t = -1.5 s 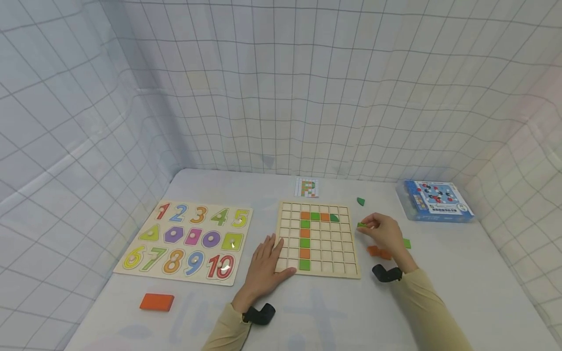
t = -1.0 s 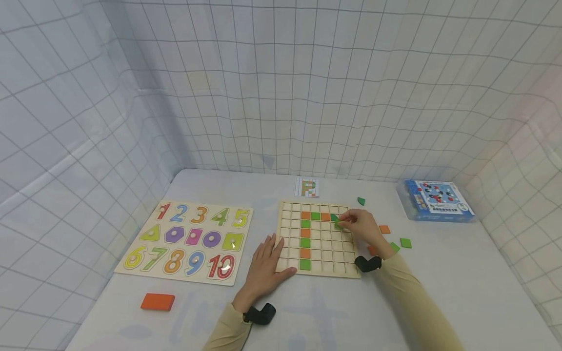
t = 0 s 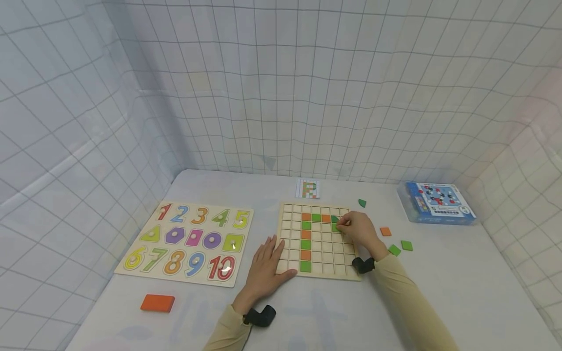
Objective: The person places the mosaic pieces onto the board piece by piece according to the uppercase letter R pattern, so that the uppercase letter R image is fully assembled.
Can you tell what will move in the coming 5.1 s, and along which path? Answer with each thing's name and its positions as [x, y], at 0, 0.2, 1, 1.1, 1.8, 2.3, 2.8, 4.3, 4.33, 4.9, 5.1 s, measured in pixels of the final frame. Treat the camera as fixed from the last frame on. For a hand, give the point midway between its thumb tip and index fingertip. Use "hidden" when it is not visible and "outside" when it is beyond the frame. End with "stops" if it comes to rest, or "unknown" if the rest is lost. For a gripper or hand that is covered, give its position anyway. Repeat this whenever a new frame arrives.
dark green quarter-circle tile: [362, 203] [362, 203] hidden hidden hidden [361, 203] [361, 202] [344, 211] [343, 214] [338, 236] [338, 237]
right hand: [328, 227] [328, 228] [351, 195] [353, 194] [355, 200] [354, 203] [354, 204] [337, 212] [336, 214] [330, 233] [330, 234]

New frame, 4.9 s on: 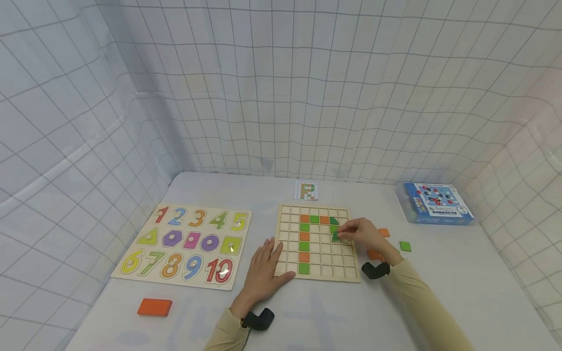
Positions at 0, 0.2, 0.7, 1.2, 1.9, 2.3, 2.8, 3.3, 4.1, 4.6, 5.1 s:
right hand: [328, 235] [328, 236] [327, 236] [326, 236] [326, 238] [336, 226] [372, 218] [390, 223] [395, 241] stops

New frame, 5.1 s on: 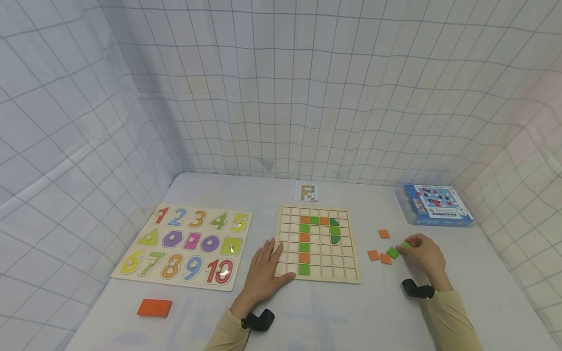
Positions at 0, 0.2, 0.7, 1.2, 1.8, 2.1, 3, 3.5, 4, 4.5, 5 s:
light green square tile: [405, 246] [406, 245] [401, 238] [367, 225] [324, 230] [316, 234] [315, 237] stops
right hand: [394, 247] [394, 246] [390, 237] [356, 226] [315, 230] [306, 233] [305, 235] [305, 236] [307, 234] [339, 214] [370, 214]

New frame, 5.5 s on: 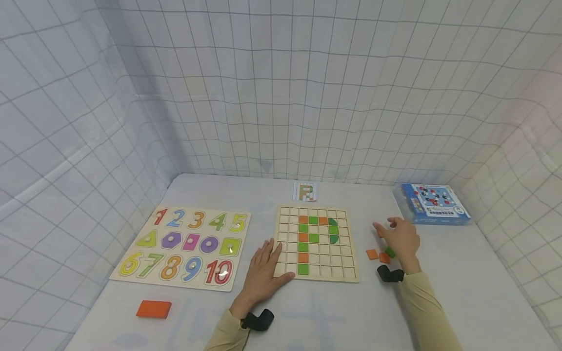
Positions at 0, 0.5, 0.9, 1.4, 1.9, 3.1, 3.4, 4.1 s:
orange square tile: [380, 235] [380, 235] [382, 232] [382, 231] [381, 230] [331, 235] [324, 237] [323, 238]
right hand: [373, 223] [374, 230] [373, 233] [374, 233] [371, 231] [319, 234] [314, 236] [314, 237]

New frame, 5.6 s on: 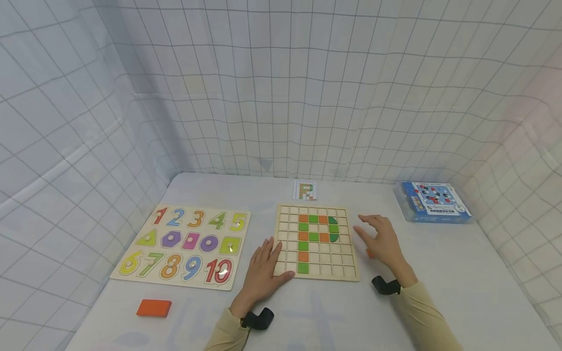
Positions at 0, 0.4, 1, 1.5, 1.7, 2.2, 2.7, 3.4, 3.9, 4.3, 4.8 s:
orange square tile: [372, 253] [372, 253] [372, 253] [372, 253] [372, 253] [372, 253] [373, 253] [354, 243] [321, 244] [315, 244] [314, 245]
right hand: [347, 222] [358, 228] [359, 238] [359, 244] [359, 247] [361, 253] [362, 253] [343, 245] [311, 244] [305, 244] [305, 245]

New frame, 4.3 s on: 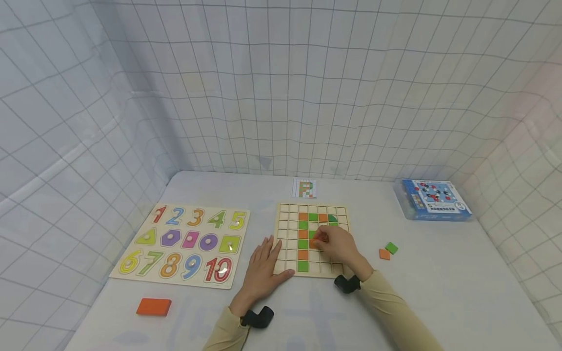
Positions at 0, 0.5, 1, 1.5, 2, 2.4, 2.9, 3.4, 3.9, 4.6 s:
right hand: [305, 242] [304, 243] [305, 243] [305, 244] [306, 245] [324, 231] [361, 222] [380, 229] [382, 240] [383, 248]

